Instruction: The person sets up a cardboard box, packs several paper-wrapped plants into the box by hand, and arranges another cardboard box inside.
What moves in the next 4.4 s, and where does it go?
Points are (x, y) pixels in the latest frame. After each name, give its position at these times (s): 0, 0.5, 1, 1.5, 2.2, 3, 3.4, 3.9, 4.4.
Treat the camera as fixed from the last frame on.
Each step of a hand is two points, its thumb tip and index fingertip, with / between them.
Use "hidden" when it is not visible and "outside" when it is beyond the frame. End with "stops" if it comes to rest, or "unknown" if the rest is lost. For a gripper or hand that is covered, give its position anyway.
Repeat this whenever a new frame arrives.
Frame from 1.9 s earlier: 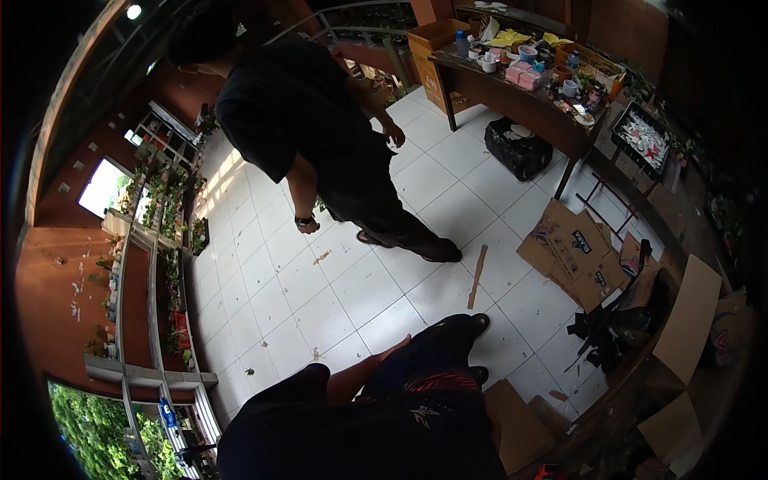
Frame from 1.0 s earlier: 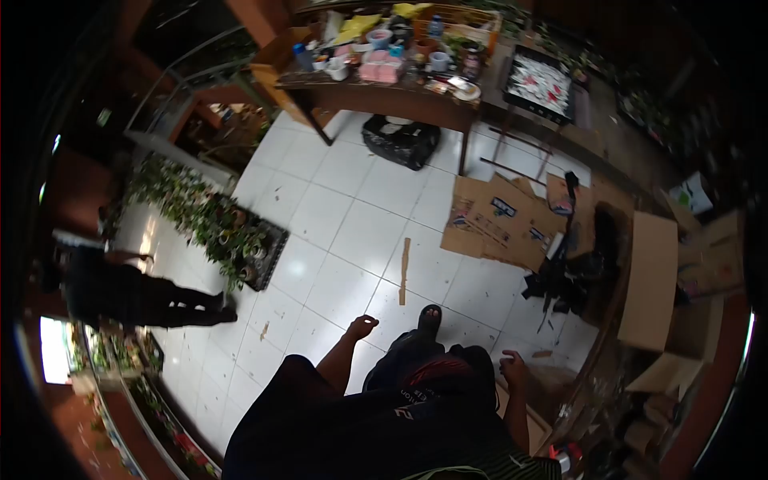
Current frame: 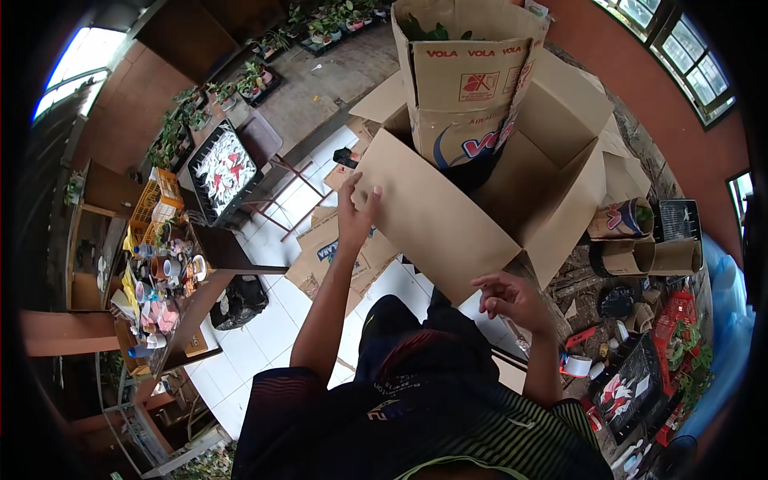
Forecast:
large open cardboard box: (492, 186) (475, 194) (456, 194) (453, 192) (461, 194) (479, 169) (484, 165) (485, 164) (484, 158)
large plant in VOLA cardboard sleeve: (466, 96) (478, 89) (490, 101) (487, 88) (473, 94) (462, 73) (449, 68) (444, 62) (442, 55)
left hand: (378, 193)/(361, 177) (381, 109)/(370, 113) (386, 118)/(380, 120) (363, 161)/(363, 150) (377, 131)/(382, 129) (370, 97)/(382, 105) (365, 95)/(371, 95) (357, 92)/(366, 92) (361, 90)/(368, 90)
right hand: (487, 299)/(479, 276) (535, 139)/(521, 149) (507, 156)/(499, 158) (546, 175)/(544, 174) (550, 274)/(540, 281) (529, 268)/(523, 264) (526, 268)/(517, 264) (527, 269)/(524, 266) (529, 272)/(532, 273)

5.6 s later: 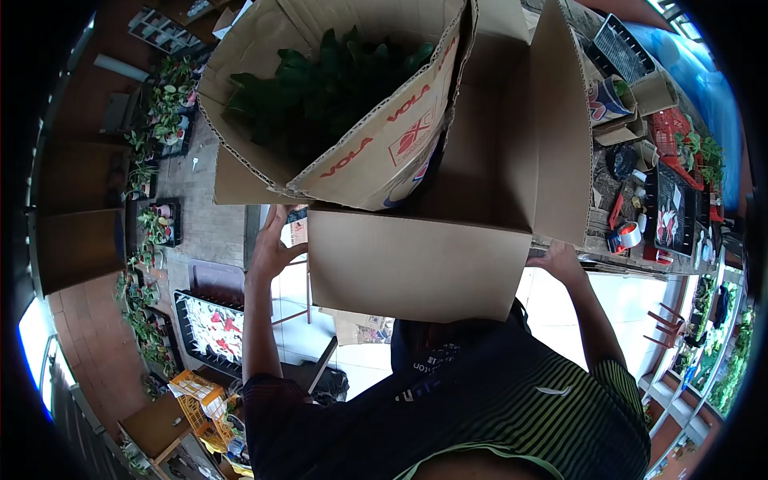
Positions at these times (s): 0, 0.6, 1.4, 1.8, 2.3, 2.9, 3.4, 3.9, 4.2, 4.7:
large open cardboard box: (444, 168) (457, 155) (501, 135) (518, 110) (514, 102) (478, 89) (460, 96) (474, 106) (479, 102) (485, 102)
large plant in VOLA cardboard sleeve: (342, 108) (341, 102) (363, 96) (380, 88) (394, 80) (344, 94) (327, 110) (349, 102) (366, 102) (378, 109)
left hand: (309, 243)/(289, 192) (277, 224)/(256, 192) (236, 188)/(234, 179) (237, 198)/(230, 192) (239, 216)/(223, 206) (250, 267)/(241, 253) (270, 267)/(259, 251) (240, 237)/(234, 217) (232, 220)/(222, 198) (227, 221)/(232, 180)
right hand: (523, 268)/(538, 232) (542, 253)/(566, 213) (598, 252)/(574, 193) (606, 269)/(580, 214) (610, 109)/(608, 60) (569, 40)/(555, 30) (552, 36)/(532, 31) (554, 10)/(522, 4) stops

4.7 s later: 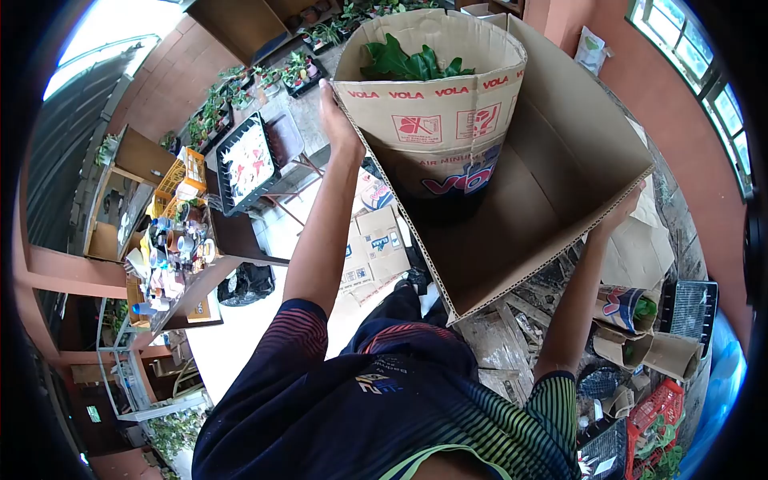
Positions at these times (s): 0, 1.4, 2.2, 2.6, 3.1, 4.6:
large open cardboard box: (504, 174) (502, 184) (500, 198) (496, 214) (485, 227) (492, 203)
large plant in VOLA cardboard sleeve: (434, 114) (431, 112) (438, 119) (443, 124) (459, 132) (438, 116)
left hand: (319, 85)/(344, 77) (342, 62)/(344, 66) (339, 57)/(357, 60) (318, 60)/(348, 63) (304, 164)/(291, 152) (380, 169)/(360, 150)
right hand: (642, 183)/(626, 162) (628, 191)/(625, 172) (598, 229)/(613, 219) (595, 265)/(604, 250) (607, 328)/(617, 274) (511, 275)/(511, 272)

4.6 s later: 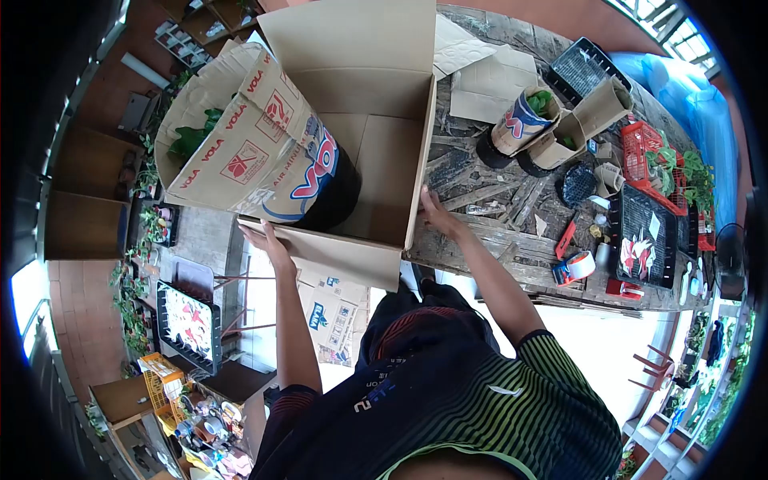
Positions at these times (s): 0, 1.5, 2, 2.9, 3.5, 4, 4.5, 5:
large open cardboard box: (360, 162) (362, 167) (359, 190) (377, 163) stops
small plant in blue-printed sleeve: (518, 125) (531, 92) (392, 80) (343, 198) (348, 199) (343, 200) (343, 201) (338, 206)
small plant in short brown sleeve: (552, 146) (552, 146) (552, 146) (552, 146) (553, 136) (549, 131) (476, 65) (373, 94)
left hand: (262, 222)/(238, 226) (416, 231)/(406, 219) (416, 234)/(404, 221) (378, 197)/(334, 207) (384, 193)/(362, 196) (369, 201)/(357, 204) (370, 203)/(359, 206) (368, 205)/(356, 211)
right hand: (423, 189)/(425, 189) (561, 97)/(574, 91) (483, 55)/(494, 19) (485, 165)/(497, 137) (551, 148)/(568, 145) (566, 140)/(577, 142) (519, 84)/(534, 76) (394, 102)/(415, 82)

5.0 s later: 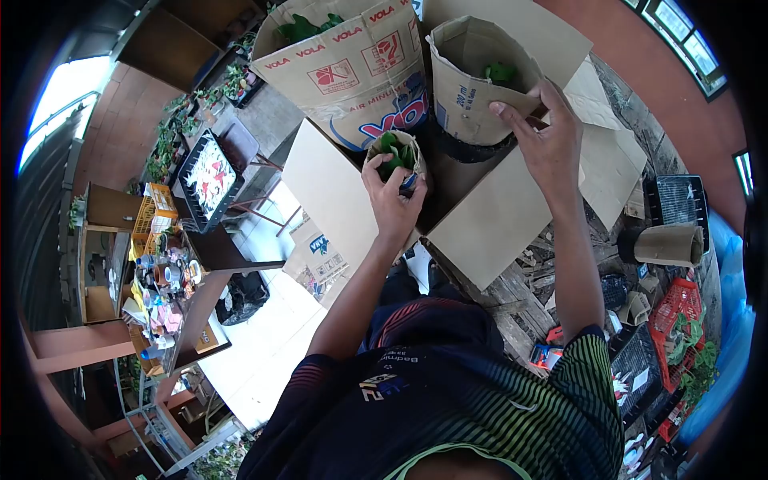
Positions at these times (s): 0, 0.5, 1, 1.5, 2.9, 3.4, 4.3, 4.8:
small plant in short brown sleeve: (480, 86) (447, 136) (454, 149) (466, 143) (459, 138) (459, 138) (459, 138) (466, 138)
small plant in tall ELANA sleeve: (662, 245) (662, 245) (662, 245) (662, 245) (676, 238) (684, 228) (703, 243) (621, 168)
left hand: (421, 178)/(407, 176) (421, 181)/(411, 180) (432, 184)/(404, 153) (427, 177)/(417, 171) (414, 175)/(403, 159) (444, 174)/(431, 153) (534, 171)/(537, 157) (454, 152)/(455, 155)
right hand: (497, 106)/(526, 102) (455, 157)/(469, 146) (459, 156)/(475, 138) (482, 140)/(480, 134) (654, 233)/(678, 246) (670, 231)/(683, 229) (713, 255)/(724, 246) (639, 200)/(656, 168)

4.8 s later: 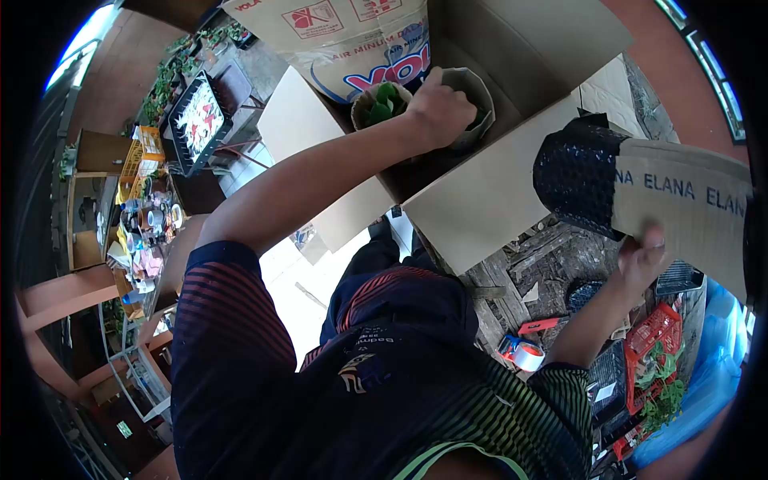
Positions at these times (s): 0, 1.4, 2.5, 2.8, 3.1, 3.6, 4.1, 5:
small plant in short brown sleeve: (466, 106) (466, 72) (466, 72) (466, 72) (466, 72) (466, 72) (488, 93) (483, 119)
small plant in tall ELANA sleeve: (648, 194) (590, 121) (437, 85) (466, 108) (434, 86) (434, 100) stops
left hand: (448, 119)/(449, 122) (423, 138)/(427, 93) (394, 142)/(380, 83) (394, 144)/(368, 93) (384, 134)/(368, 94) (396, 149)/(347, 98) (397, 167)/(329, 114) (392, 168)/(348, 127)
right hand: (653, 229)/(678, 197) (567, 149)/(598, 115) (424, 116)/(466, 57) (451, 133)/(491, 93) (438, 109)/(468, 33) (448, 106)/(459, 68) (485, 61)/(479, 80) (477, 97)/(465, 104)

